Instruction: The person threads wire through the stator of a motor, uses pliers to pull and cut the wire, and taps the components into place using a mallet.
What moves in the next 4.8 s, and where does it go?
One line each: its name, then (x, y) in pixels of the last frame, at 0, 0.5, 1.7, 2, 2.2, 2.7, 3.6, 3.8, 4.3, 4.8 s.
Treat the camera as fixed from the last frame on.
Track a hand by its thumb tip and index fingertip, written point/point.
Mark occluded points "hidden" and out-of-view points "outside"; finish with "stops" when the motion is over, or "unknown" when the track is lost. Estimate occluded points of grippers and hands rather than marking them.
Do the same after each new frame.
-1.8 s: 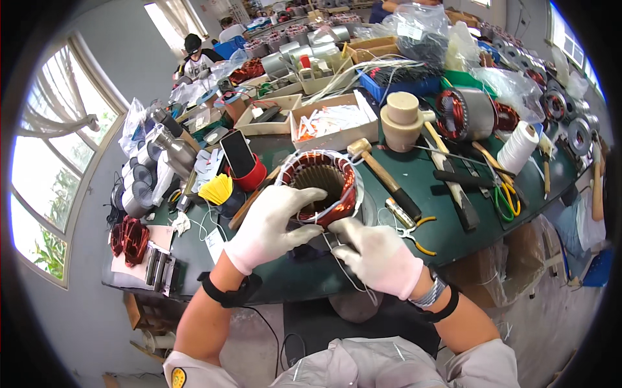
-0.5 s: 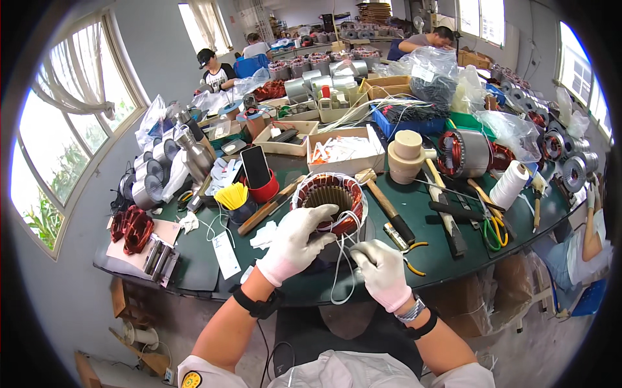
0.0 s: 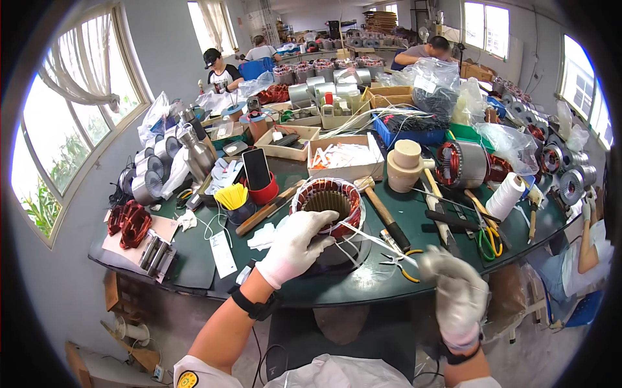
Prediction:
white lacing cord: (374, 242) (375, 292) (342, 248) (350, 288) (344, 275) (347, 287) (345, 252) (356, 266) (371, 284) (358, 258)
thin metal lacing needle: hidden hidden hidden hidden (357, 252) hidden hidden hidden hidden (369, 264)
left hand: (330, 243)/(335, 216) (332, 245)/(340, 220) (334, 244)/(335, 230) (316, 240)/(334, 221) (320, 241)/(340, 219) (332, 240)/(335, 224) (322, 243)/(334, 211) (324, 241)/(337, 216) (323, 237)/(340, 216) (323, 238)/(339, 222)
right hand: (449, 277)/(432, 264) (433, 320)/(429, 313) (325, 287)/(328, 280) (379, 277)/(374, 265) (370, 268)/(368, 253) (344, 252)/(349, 240) (349, 271)/(351, 248) (362, 270)/(358, 260) (435, 334)/(433, 334) (353, 263)/(335, 272)

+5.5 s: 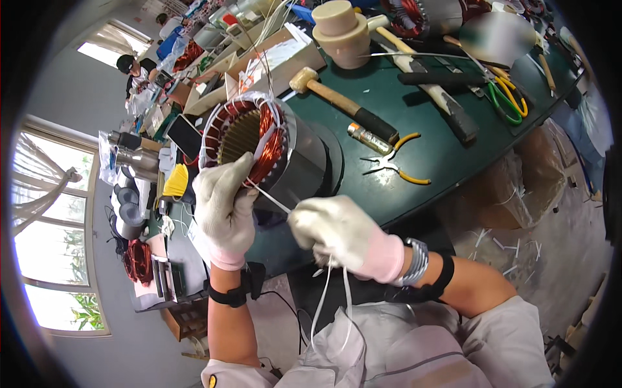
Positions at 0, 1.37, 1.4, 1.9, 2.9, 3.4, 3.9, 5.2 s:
motor stator with copper windings: (264, 150) (262, 154) (261, 153) (249, 147) (249, 150) (254, 147) (262, 145) (259, 150)
white lacing cord: (326, 272) (340, 233) (334, 234) (320, 231) (295, 178) (293, 186) (284, 192) (283, 193)
left hand: (258, 185)/(246, 157) (243, 191)/(233, 154) (244, 191)/(232, 155) (256, 198)/(258, 157) (252, 193)/(248, 163) (251, 197)/(245, 170) (246, 190)/(246, 161) (244, 199)/(241, 170)
right hand: (292, 217)/(300, 242) (365, 191)/(348, 161) (365, 184)/(350, 155) (291, 199)/(295, 176) (323, 171)/(322, 167) (320, 184)/(320, 183) (316, 199)/(317, 195) (317, 201)/(318, 198)

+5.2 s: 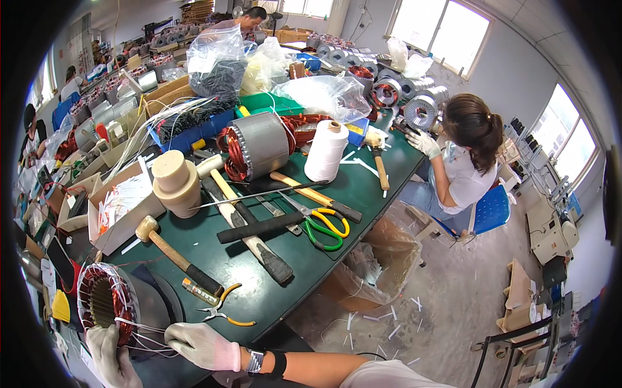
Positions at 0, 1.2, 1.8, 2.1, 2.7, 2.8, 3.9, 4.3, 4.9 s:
motor stator with copper windings: (120, 307) (121, 306) (120, 306) (119, 307) (108, 315) (108, 316) (107, 314) stops
white lacing cord: (146, 337) (146, 339) (145, 340) (145, 341) (162, 329) (159, 330) (174, 337) (127, 378) (142, 355)
left hand: (119, 346)/(111, 326) (120, 343)/(113, 324) (120, 345)/(113, 326) (118, 346)/(111, 327) (133, 344)/(119, 324) (133, 344)/(119, 324) (132, 346)/(124, 330) (142, 348)/(127, 331) (145, 348)/(127, 327)
right hand: (173, 342)/(174, 339) (173, 345)/(173, 340) (174, 346)/(174, 343) (172, 347)/(172, 344) (177, 335)/(174, 333) (172, 332)/(169, 331) (198, 346)/(187, 338) (135, 352)/(142, 358) (158, 360)/(171, 367)

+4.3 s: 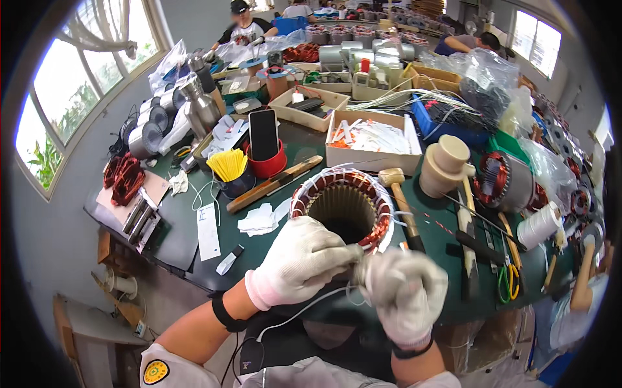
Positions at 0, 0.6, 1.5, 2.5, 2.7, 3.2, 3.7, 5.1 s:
white lacing cord: (326, 294) (360, 282) (340, 301) (342, 314) (351, 289) (365, 292) (352, 269) (356, 270)
left hand: (341, 271)/(358, 251) (344, 273)/(355, 246) (333, 261)/(338, 243) (336, 257)/(353, 202) (335, 258)/(353, 217) (333, 260)/(344, 245) (325, 259)/(292, 198) (327, 262)/(331, 233)
right hand: (394, 283)/(369, 287) (394, 300)/(374, 309) (359, 288)/(362, 284) (348, 263)/(347, 236) (380, 274)/(377, 262) (349, 322)/(373, 278) (353, 305)/(371, 282) (369, 297)/(372, 292)

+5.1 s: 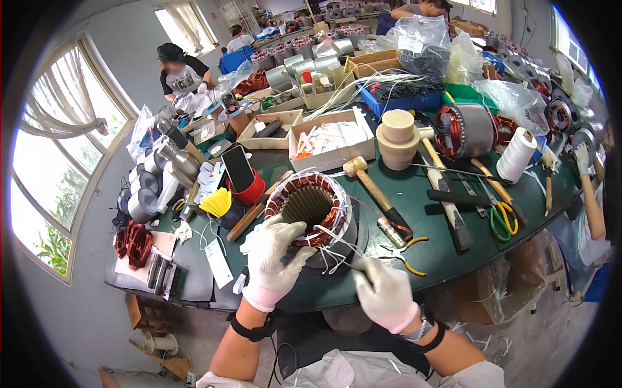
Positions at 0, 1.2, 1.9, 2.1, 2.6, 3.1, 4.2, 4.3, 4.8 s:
white lacing cord: (336, 252) (379, 290) (325, 262) (338, 263) (325, 304) (320, 288) (334, 259) (334, 262) (386, 273)
left hand: (312, 253)/(302, 228) (313, 249)/(319, 234) (316, 253)/(326, 240) (322, 253)/(326, 237) (307, 247)/(305, 230) (312, 251)/(313, 227) (316, 249)/(310, 218) (317, 247)/(310, 223) (324, 249)/(319, 229)
right hand: (356, 272)/(357, 267) (412, 297)/(407, 291) (351, 268)/(342, 277) (345, 268)/(352, 282) (360, 280)/(354, 259) (334, 266)/(329, 254) (348, 267)/(348, 253) (342, 286)/(344, 258) (426, 304)/(417, 301)

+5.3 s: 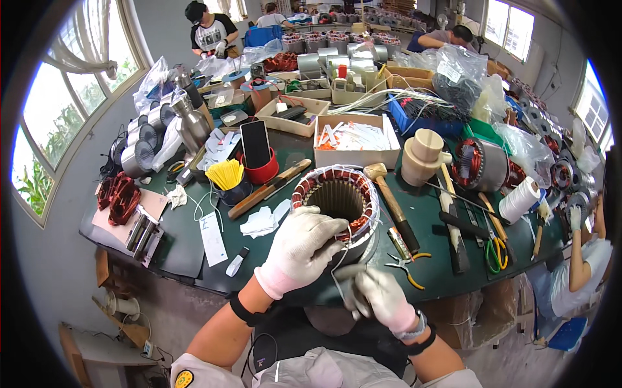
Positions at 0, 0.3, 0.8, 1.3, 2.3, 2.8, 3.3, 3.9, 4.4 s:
motor stator with copper windings: (334, 210) (336, 209) (336, 210) (336, 210) (342, 210) (354, 235) (340, 208) stops
white lacing cord: (336, 274) (348, 293) (343, 296) (346, 265) (387, 259) (440, 237) (377, 261) (365, 262) (363, 274)
thin metal lacing needle: hidden hidden hidden hidden (441, 278) (454, 270) (452, 304) hidden hidden
left hand: (338, 244)/(345, 225) (335, 242)/(341, 227) (335, 242)/(341, 227) (338, 237)/(342, 226) (361, 271)/(373, 249) (364, 270)/(371, 248) (358, 256)/(361, 235) (343, 247)/(344, 229) (324, 243)/(331, 226)
right hand: (357, 276)/(338, 280) (366, 275)/(360, 265) (363, 292)/(351, 289) (347, 257)/(350, 252) (410, 257)/(405, 267) (435, 263)/(435, 273) (406, 280)/(394, 288) (357, 296)/(358, 294) (384, 283)/(384, 265)

